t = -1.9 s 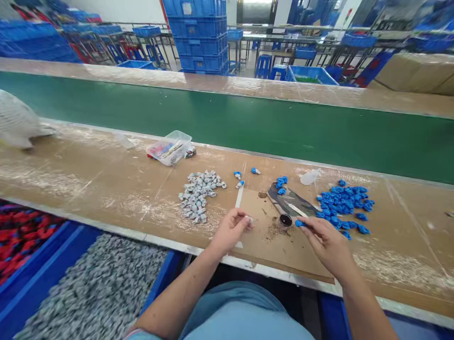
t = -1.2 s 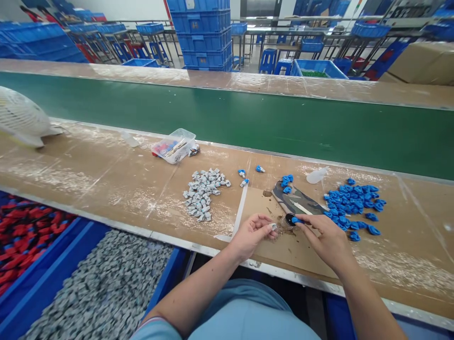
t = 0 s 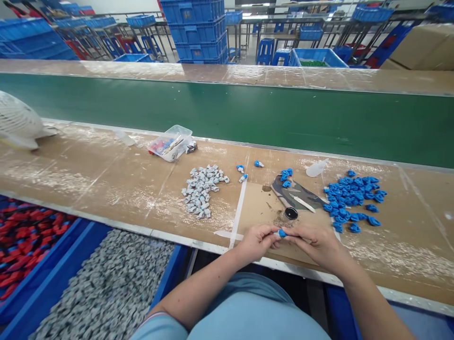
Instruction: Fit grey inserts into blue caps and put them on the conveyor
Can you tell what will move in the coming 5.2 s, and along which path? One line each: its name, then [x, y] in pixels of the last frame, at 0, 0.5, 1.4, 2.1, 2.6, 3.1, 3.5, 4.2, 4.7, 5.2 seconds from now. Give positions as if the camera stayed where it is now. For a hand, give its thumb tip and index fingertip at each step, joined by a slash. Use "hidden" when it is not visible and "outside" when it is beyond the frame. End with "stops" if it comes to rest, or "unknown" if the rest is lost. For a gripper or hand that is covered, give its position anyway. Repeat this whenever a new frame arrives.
blue cap: [282, 233] [283, 232] [283, 239] [263, 188] [256, 178] stops
grey insert: [277, 234] [277, 234] hidden hidden [252, 180] stops
blue cap: hidden hidden hidden hidden hidden [335, 227] [298, 213] [298, 219] [281, 231] [281, 236]
grey insert: hidden hidden hidden hidden hidden hidden [249, 208] [277, 226] [275, 231] [277, 238]
left hand: [285, 237]/[287, 236] [283, 235]/[286, 238] [277, 245]/[283, 233] [258, 192]/[261, 188] [221, 192]/[228, 186] [217, 190]/[222, 191] [250, 209]/[253, 203] [281, 231]/[279, 224] [283, 237]/[282, 223] [284, 241]/[281, 228]
right hand: [289, 235]/[280, 235] [287, 238]/[280, 232] [288, 244]/[278, 236] [359, 227]/[358, 226] unknown

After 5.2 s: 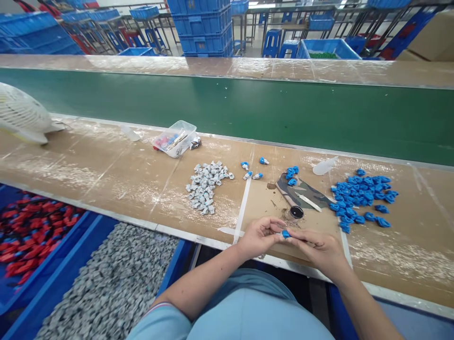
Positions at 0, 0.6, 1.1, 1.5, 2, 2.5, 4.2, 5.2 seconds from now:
blue cap: [286, 234] [289, 234] [288, 239] [289, 238] [286, 254] [282, 231] hidden hidden
grey insert: [281, 236] [283, 235] [284, 241] [283, 239] [283, 259] [277, 233] hidden hidden
left hand: [289, 240]/[286, 226] [286, 241]/[291, 226] [285, 245]/[286, 237] [288, 247]/[286, 236] [283, 262]/[270, 260] [278, 235]/[267, 235] [227, 177]/[234, 178] [284, 227]/[282, 220]
right hand: [290, 239]/[284, 234] [293, 239]/[287, 232] [291, 242]/[287, 239] [292, 241]/[288, 237] [290, 256]/[285, 255] [302, 246]/[294, 239] unknown

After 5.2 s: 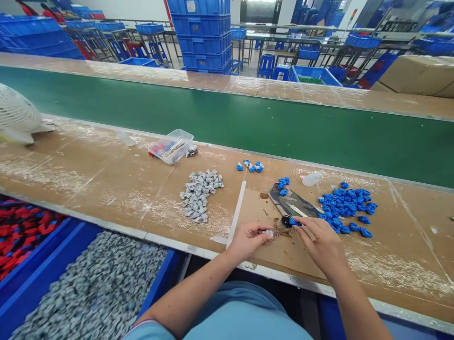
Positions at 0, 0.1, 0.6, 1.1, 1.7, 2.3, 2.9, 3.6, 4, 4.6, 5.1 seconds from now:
blue cap: [293, 222] [292, 221] [297, 223] [276, 237] [278, 245] [278, 241] [283, 247] [280, 248] [281, 245] [248, 181] [248, 183]
grey insert: [269, 233] [270, 231] [272, 233] [270, 237] [272, 246] [273, 242] [280, 247] [279, 246] [278, 246] [257, 208] [245, 186]
left hand: [275, 236]/[274, 229] [275, 237]/[274, 228] [275, 238]/[274, 230] [277, 244]/[276, 231] [279, 252]/[280, 234] [278, 245]/[278, 238] [277, 253]/[284, 240] [273, 254]/[282, 239] [274, 250]/[280, 237] [244, 186]/[245, 180] [220, 187]/[223, 188]
right hand: [296, 226]/[291, 220] [296, 225]/[290, 219] [297, 226]/[294, 221] [280, 241]/[274, 234] [280, 247]/[274, 247] [281, 249]/[277, 239] [285, 246]/[279, 244] [283, 248]/[280, 252] [307, 241]/[302, 239] unknown

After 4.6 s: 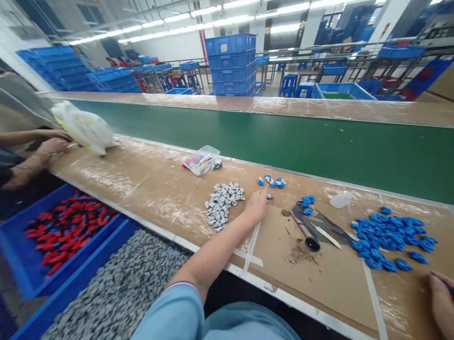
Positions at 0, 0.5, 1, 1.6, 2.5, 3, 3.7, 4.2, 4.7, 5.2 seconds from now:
grey insert: [278, 225] [267, 201] stops
blue cap: hidden [390, 272] [341, 265] [335, 252] [315, 245] [306, 252] [298, 259] stops
grey insert: hidden hidden [293, 249] [295, 252] [293, 251] [294, 252] [292, 259] [295, 259] stops
left hand: [265, 201]/[267, 195] [242, 200]/[245, 201] [296, 255]/[293, 248] [300, 260]/[297, 252] [299, 259]/[294, 251] [298, 259]/[295, 253] [301, 268]/[296, 259] [302, 266]/[302, 261] [300, 269]/[305, 267] [295, 268]/[299, 260]

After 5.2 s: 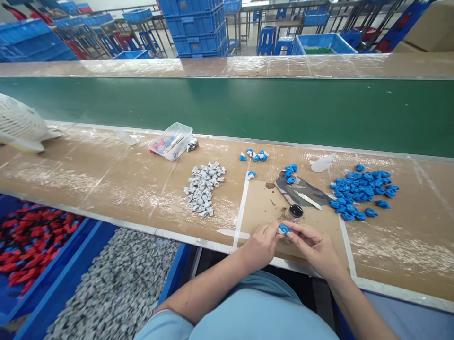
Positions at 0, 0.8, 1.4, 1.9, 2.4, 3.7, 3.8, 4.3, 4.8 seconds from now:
blue cap: [284, 229] [288, 235] [285, 228] [264, 170] stops
grey insert: [279, 231] [282, 235] [278, 227] [259, 171] stops
blue cap: hidden hidden hidden hidden hidden [299, 210] [301, 208] [301, 218] [286, 229]
left hand: [279, 235]/[283, 227] [284, 239]/[285, 236] [279, 229]/[279, 228] [245, 186]/[249, 175] [224, 183]/[228, 182] [280, 226]/[283, 219] [282, 227]/[284, 220] [287, 230]/[286, 223] [288, 235]/[287, 222]
right hand: [289, 234]/[281, 225] [291, 240]/[287, 233] [309, 232]/[303, 227] unknown

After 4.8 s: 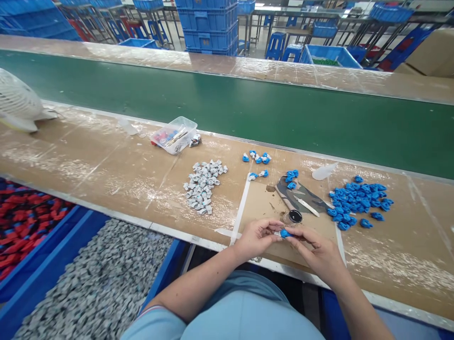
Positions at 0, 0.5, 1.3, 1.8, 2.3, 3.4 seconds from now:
blue cap: [284, 233] [281, 233] [283, 234] [256, 190] hidden hidden
grey insert: [278, 233] [276, 235] [279, 235] [252, 191] hidden hidden
bunch of blue caps: [358, 199] [358, 199] [358, 199] [358, 199] [347, 202] [359, 232]
left hand: [286, 239]/[285, 227] [284, 237]/[282, 227] [280, 238]/[286, 229] [255, 193]/[257, 188] [251, 168]/[251, 163] [251, 167]/[249, 161]
right hand: [289, 238]/[283, 232] [286, 239]/[281, 234] [288, 242]/[281, 235] [381, 202]/[383, 195] [344, 185]/[343, 182] [379, 213]/[362, 206]

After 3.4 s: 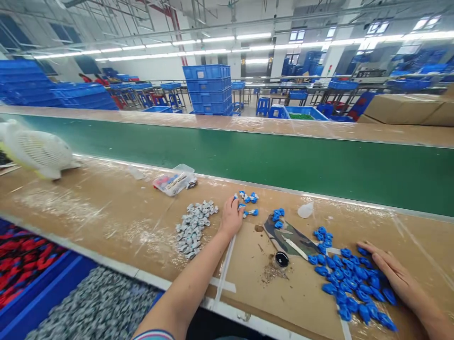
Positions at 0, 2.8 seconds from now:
bunch of blue caps: [353, 278] [321, 270]
left hand: [242, 206]/[240, 200] [208, 267]/[216, 256]

